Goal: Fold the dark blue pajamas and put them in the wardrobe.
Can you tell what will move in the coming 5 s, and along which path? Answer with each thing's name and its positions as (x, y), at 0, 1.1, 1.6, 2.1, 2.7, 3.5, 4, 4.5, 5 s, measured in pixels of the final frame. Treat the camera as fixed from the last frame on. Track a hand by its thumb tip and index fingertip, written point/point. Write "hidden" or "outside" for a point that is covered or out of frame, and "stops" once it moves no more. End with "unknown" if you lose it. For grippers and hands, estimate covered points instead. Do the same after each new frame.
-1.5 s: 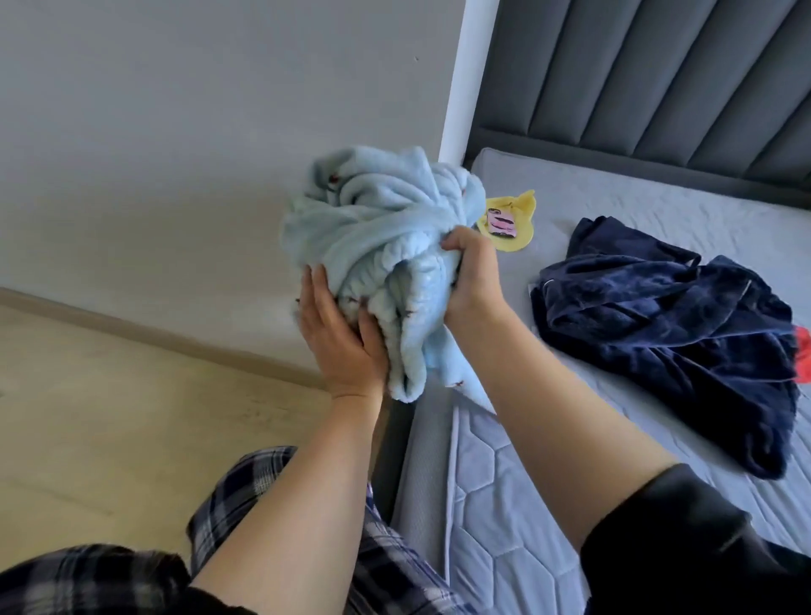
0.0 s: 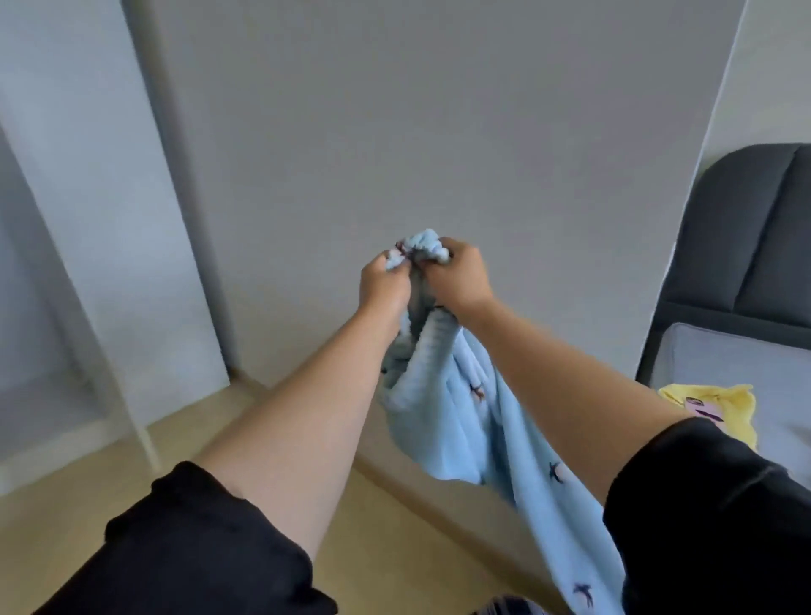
light blue fleece pajama pants: (463, 406) (320, 355) (208, 316) (201, 384) (226, 390) (249, 353) (274, 346) (301, 323) (346, 328)
left hand: (406, 256)/(415, 254) (110, 132)/(125, 129) outside/(7, 86) outside/(5, 179) (71, 211)/(72, 201) (173, 165)/(163, 165) (259, 133)/(276, 150) (267, 190)/(278, 200) (292, 147)/(307, 178)
right hand: (424, 262)/(418, 264) (404, 148)/(406, 158) (259, 71)/(254, 81) (330, 169)/(336, 184) (307, 181)/(302, 186) (291, 157)/(295, 180) (298, 192)/(296, 179) (323, 158)/(319, 162) (366, 149)/(363, 170)

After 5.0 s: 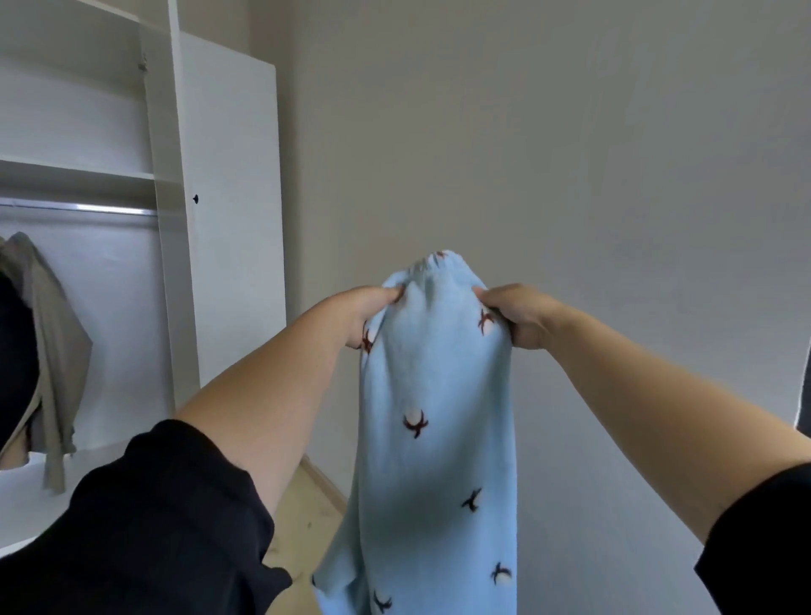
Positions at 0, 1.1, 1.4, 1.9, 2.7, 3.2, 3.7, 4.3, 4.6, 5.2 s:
light blue fleece pajama pants: (437, 450) (539, 462) (609, 437) outside outside outside outside outside outside outside
left hand: (408, 287)/(417, 312) (519, 305)/(515, 312) (612, 303)/(598, 294) outside outside outside outside outside outside outside
right hand: (468, 290)/(464, 307) (587, 340)/(573, 348) (665, 266)/(668, 274) outside outside outside outside outside outside outside

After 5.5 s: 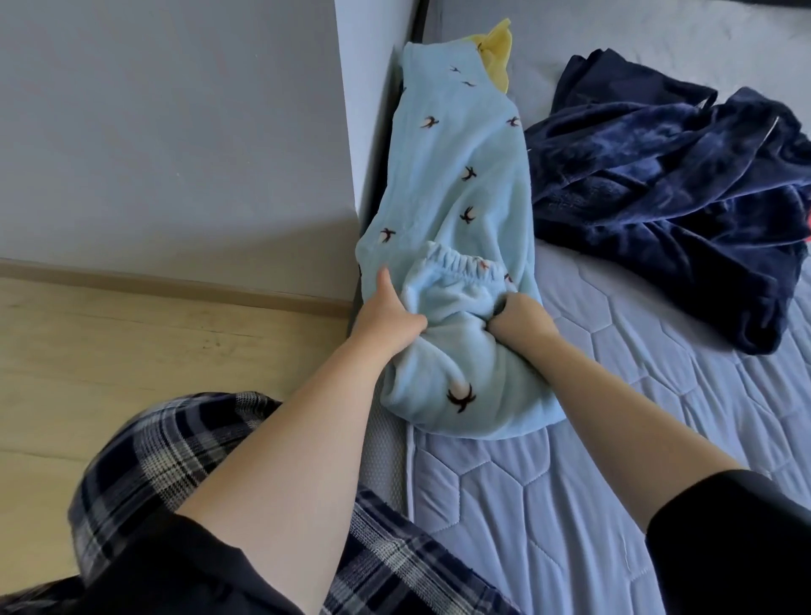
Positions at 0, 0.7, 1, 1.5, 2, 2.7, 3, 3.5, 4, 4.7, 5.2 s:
light blue fleece pajama pants: (454, 254) (450, 254) (452, 259) (454, 258) (453, 261) (467, 325) (458, 274) (463, 271) (457, 273) (448, 269) (450, 271)
left hand: (414, 319)/(391, 267) (425, 316)/(431, 288) (477, 332)/(474, 302) (421, 317)/(425, 308) (403, 324)/(423, 312) (447, 399)/(452, 444) (370, 257)/(408, 283) (412, 298)/(406, 297) (401, 279)/(406, 296) (348, 328)/(353, 333) (396, 363)/(404, 367)
right hand: (493, 319)/(498, 315) (495, 289)/(483, 270) (508, 274)/(507, 290) (513, 286)/(513, 260) (464, 409)/(437, 358) (524, 374)/(474, 385) (484, 239)/(492, 232) (499, 225)/(501, 250) (528, 220)/(525, 233) (448, 279)/(450, 258) (447, 278)/(452, 258)

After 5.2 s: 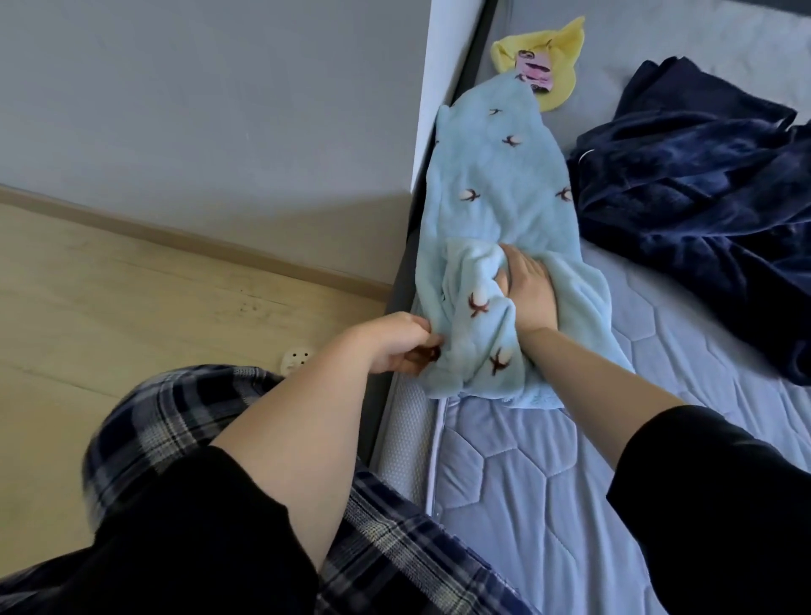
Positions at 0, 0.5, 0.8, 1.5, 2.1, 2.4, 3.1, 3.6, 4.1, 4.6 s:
light blue fleece pajama pants: (501, 260) (496, 259) (504, 269) (512, 279) (497, 261) (501, 267) (510, 269) (480, 180) outside hidden
left hand: (437, 342)/(444, 347) (442, 323)/(441, 331) (432, 327)/(441, 331) (439, 330)/(454, 336) (454, 291)/(427, 279) (471, 297)/(431, 291) (446, 282)/(455, 300) (362, 166)/(395, 175) outside outside
right hand: (496, 266)/(501, 248) (487, 263)/(491, 240) (487, 282)/(476, 253) (503, 302)/(465, 281) (510, 234)/(521, 230) (518, 255)/(549, 269) (484, 384)/(471, 291) (447, 122)/(475, 110) unknown

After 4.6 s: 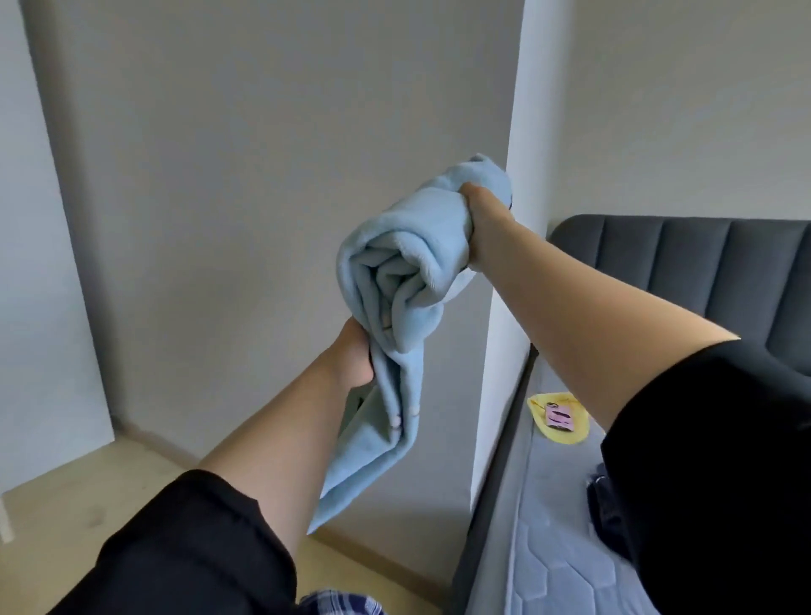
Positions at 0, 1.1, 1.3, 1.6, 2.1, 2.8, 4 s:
light blue fleece pajama pants: (408, 273) (451, 551) (465, 545) (513, 587) (506, 589) (507, 594) (504, 595)
left hand: (335, 361)/(342, 352) (393, 521)/(408, 528) (430, 515)/(441, 531) (486, 527)/(471, 527) (482, 524)/(469, 504) (505, 556)/(476, 519) (497, 560)/(468, 527)
right hand: (456, 203)/(458, 199) (449, 493)/(470, 503) (468, 492)/(471, 502) (526, 558)/(526, 574) (515, 567)/(505, 570) (532, 521)/(542, 532) (502, 501)/(507, 517)

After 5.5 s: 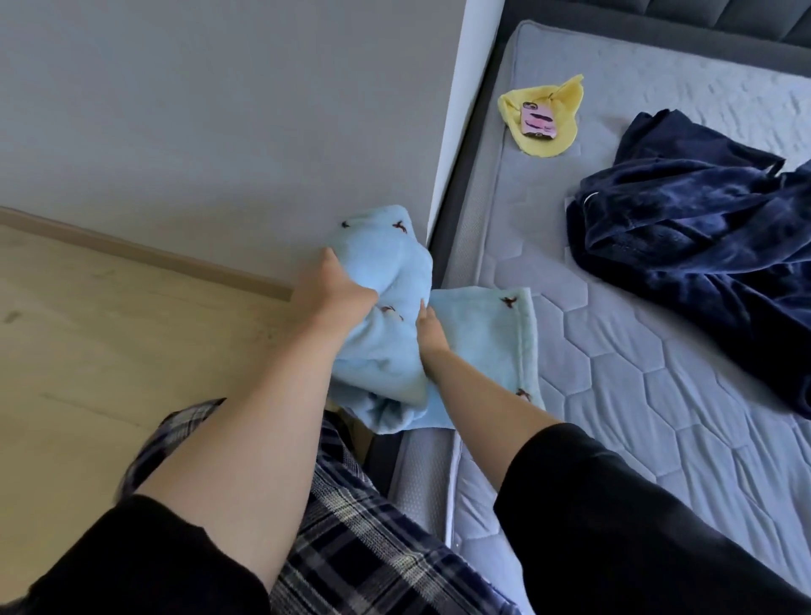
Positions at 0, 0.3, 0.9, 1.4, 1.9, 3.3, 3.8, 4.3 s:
light blue fleece pajama pants: (387, 323) (443, 325) (468, 330) (502, 294) (467, 326) hidden (444, 252) (452, 331)
left hand: (361, 292)/(337, 266) (452, 287)/(442, 251) (496, 326)/(453, 265) (436, 285)/(482, 286) (450, 300)/(449, 319) unknown
right hand: (417, 313)/(419, 313) (512, 313)/(521, 311) (502, 293)/(486, 319) (451, 256)/(468, 239) (466, 273)/(450, 291) (429, 347)/(392, 391) (559, 287)/(543, 269) (584, 349)/(586, 343)

